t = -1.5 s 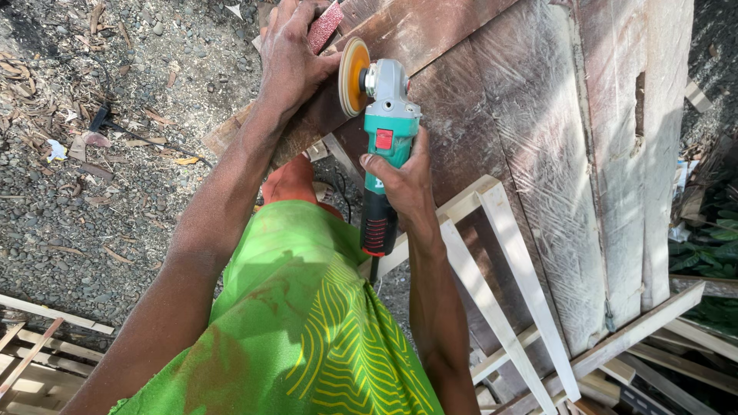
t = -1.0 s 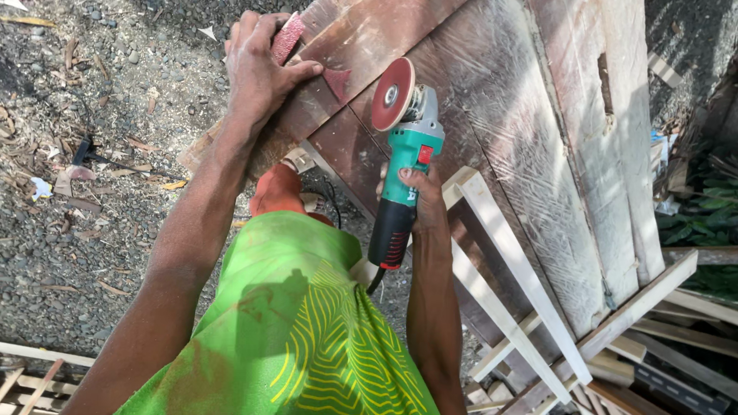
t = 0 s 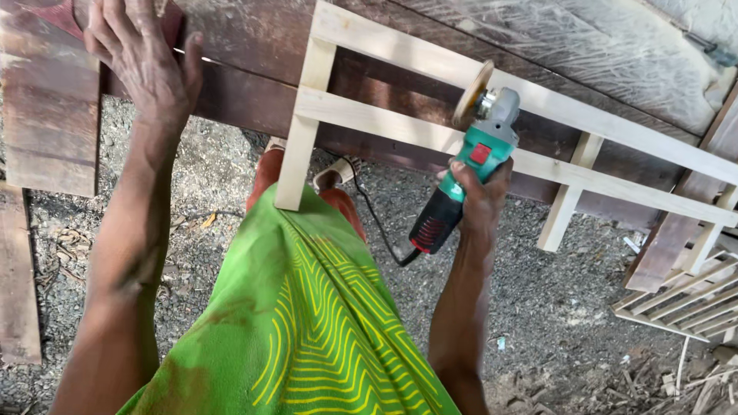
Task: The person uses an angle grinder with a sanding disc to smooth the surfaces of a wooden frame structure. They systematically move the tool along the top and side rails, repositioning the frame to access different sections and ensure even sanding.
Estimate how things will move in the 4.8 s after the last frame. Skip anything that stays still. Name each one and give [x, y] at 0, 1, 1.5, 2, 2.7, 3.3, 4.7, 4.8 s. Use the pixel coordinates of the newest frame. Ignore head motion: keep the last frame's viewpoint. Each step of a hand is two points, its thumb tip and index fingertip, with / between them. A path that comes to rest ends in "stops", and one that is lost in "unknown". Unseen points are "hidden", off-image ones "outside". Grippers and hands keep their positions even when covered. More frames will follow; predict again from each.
teal angle grinder with sanding disc: [475, 159] [326, 100] [325, 103] [329, 98] [425, 132] [536, 183] [457, 203] [454, 206]
pale wooden rail frame: [573, 150] [573, 150] [573, 150] [573, 150] [573, 150] [573, 150] [555, 176] [558, 171]
left hand: [188, 54]/[151, 3] [334, 119]/[339, 119] [333, 124]/[337, 126] [336, 118]/[340, 118] [427, 151]/[429, 148] [546, 196]/[524, 199] [308, 105]/[273, 46] [310, 103]/[273, 44]
right hand: [458, 170]/[482, 151] [320, 131]/[350, 76] [313, 128]/[351, 77] [314, 119]/[350, 68] [409, 146]/[455, 114] [528, 192]/[568, 176] [435, 214]/[494, 185] [431, 222]/[490, 193]

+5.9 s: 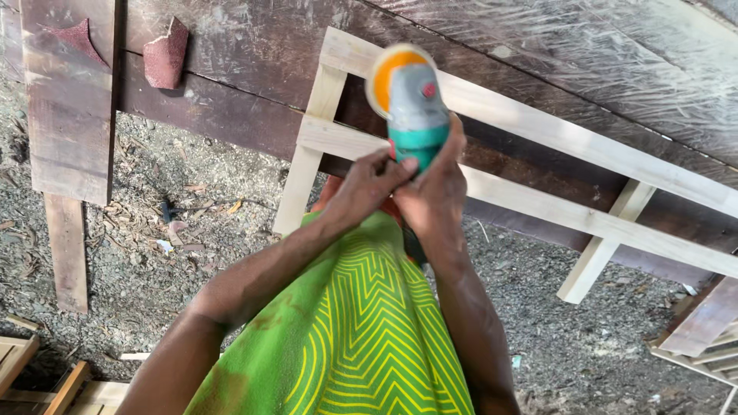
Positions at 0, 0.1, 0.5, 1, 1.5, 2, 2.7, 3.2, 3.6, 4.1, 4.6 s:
teal angle grinder with sanding disc: [417, 136] [389, 119] [361, 107] [444, 129] [532, 174] [615, 218] [540, 174] [441, 115] [370, 99] [520, 159] [597, 204]
pale wooden rail frame: [617, 198] [617, 198] [617, 198] [617, 198] [617, 198] [617, 198] [619, 194] [632, 186] [619, 161] [640, 194] [605, 196]
left hand: [414, 165]/[416, 163] [386, 143]/[393, 142] [362, 120]/[376, 122] [446, 147]/[448, 146] [535, 191]/[526, 192] [579, 233]/[566, 206] [389, 120]/[362, 63] [315, 78]/[313, 38] [299, 77]/[291, 24] [402, 118]/[364, 58] [423, 141]/[394, 76]
right hand: [397, 163]/[460, 112] [380, 155]/[431, 97] [359, 130]/[400, 78] [423, 144]/[479, 109] [515, 185]/[572, 163] [588, 221]/[658, 215] [515, 184]/[581, 163] [419, 140]/[478, 97] [362, 132]/[410, 69] [494, 171]/[561, 142] [570, 206]/[632, 197]

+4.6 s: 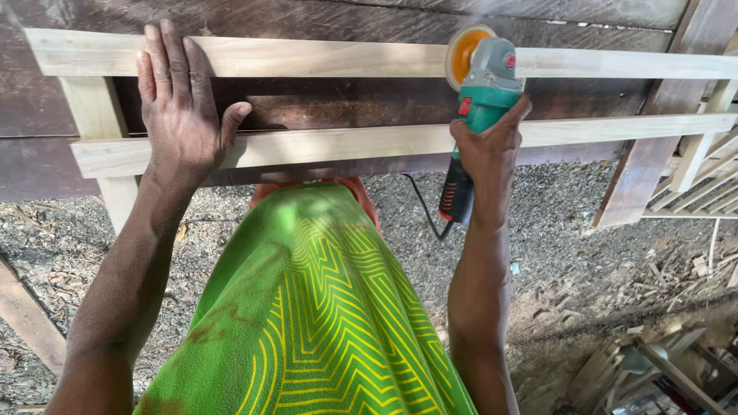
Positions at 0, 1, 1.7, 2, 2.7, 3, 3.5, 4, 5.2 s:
teal angle grinder with sanding disc: [484, 110] [475, 109] [191, 66] [199, 57] [490, 104] [556, 116] [622, 253] [580, 240] [258, 53]
pale wooden rail frame: [467, 100] [513, 107] [449, 100] [481, 75] [484, 101] [479, 101] [451, 75] [389, 22] [288, 89]
left hand: [252, 103]/[189, 37] [330, 110]/[293, 44] [81, 78]/[40, 28] [112, 77]/[59, 12] [247, 84]/[187, 11] [409, 148]/[396, 89] [411, 138]/[412, 88] [358, 98]/[344, 44] [266, 76]/[284, 87]
right hand: [457, 121]/[517, 90] [451, 128]/[510, 97] [198, 105]/[213, 19] [218, 96]/[237, 11] [466, 122]/[527, 89] [529, 133]/[585, 111] [612, 252]/[624, 234] [559, 244]/[592, 227] [264, 101]/[282, 10]

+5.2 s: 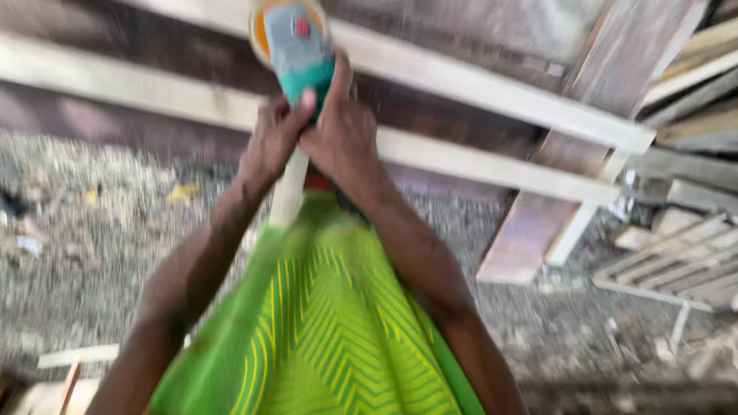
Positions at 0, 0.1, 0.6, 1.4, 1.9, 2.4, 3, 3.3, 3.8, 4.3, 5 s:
teal angle grinder with sanding disc: [304, 78] [313, 77] [454, 147] [598, 221] [599, 217] [580, 223] [592, 219] [597, 219] [522, 190] [380, 143] [577, 216]
left hand: [310, 102]/[317, 110] [316, 100]/[324, 121] [458, 166]/[451, 170] [611, 236]/[579, 235] [606, 228]/[575, 229] [584, 237]/[570, 233] [596, 229]/[569, 227] [601, 230]/[583, 224] [524, 206]/[520, 200] [383, 164]/[396, 160] [583, 229]/[571, 228]
right hand: [301, 123]/[340, 48] [309, 120]/[354, 50] [433, 168]/[489, 130] [585, 222]/[623, 217] [589, 221]/[619, 219] [565, 228]/[600, 219] [579, 221]/[607, 220] [583, 221]/[623, 218] [501, 201]/[555, 180] [369, 181]/[421, 119] [551, 222]/[601, 211]

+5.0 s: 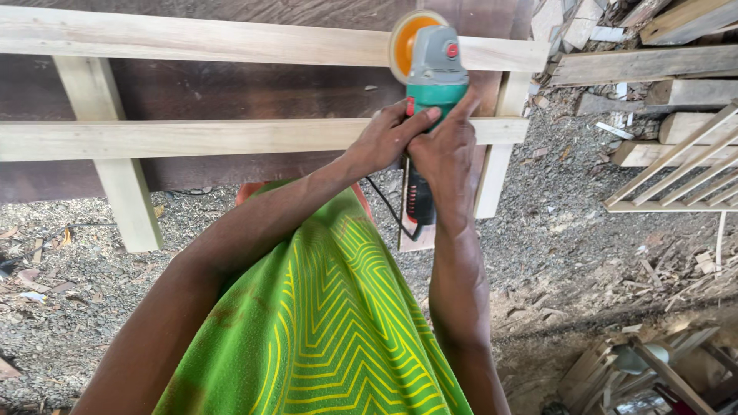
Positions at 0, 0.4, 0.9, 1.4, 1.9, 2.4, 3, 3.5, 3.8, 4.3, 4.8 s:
teal angle grinder with sanding disc: [434, 99] [526, 99] [464, 92] [61, 19] outside outside [264, 170] [271, 174] [400, 172] [508, 152] [514, 153]
left hand: [434, 113]/[438, 119] [539, 106]/[521, 109] [465, 106]/[462, 106] [56, 43]/[103, 41] outside [8, 151]/[66, 142] [269, 193]/[283, 186] [283, 196]/[298, 194] [408, 190]/[411, 188] [511, 165]/[495, 170] [518, 168]/[501, 174]
right hand: [408, 118]/[468, 82] [510, 106]/[560, 89] [446, 104]/[509, 80] [75, 74]/outside outside [44, 174]/[4, 73] [242, 180]/[276, 138] [270, 202]/[301, 146] [389, 183]/[432, 149] [486, 154]/[535, 140] [497, 158]/[547, 143]

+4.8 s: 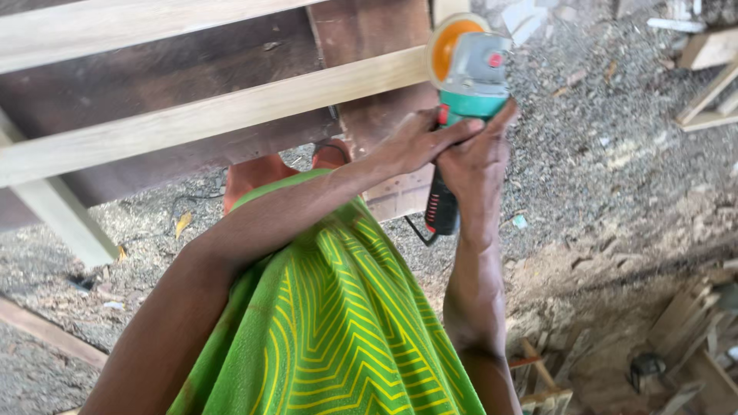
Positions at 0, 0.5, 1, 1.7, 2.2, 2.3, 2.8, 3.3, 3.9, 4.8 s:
teal angle grinder with sanding disc: [468, 110] [349, 123] [120, 151] outside outside outside outside outside outside outside
left hand: [472, 127]/[462, 135] [351, 145]/[366, 141] [120, 173]/[163, 162] outside/[34, 156] outside/[56, 135] outside/[31, 141] outside outside outside outside/[50, 167]
right hand: [448, 118]/[504, 92] [328, 139]/[377, 95] [107, 177]/[110, 109] outside outside outside outside outside outside outside

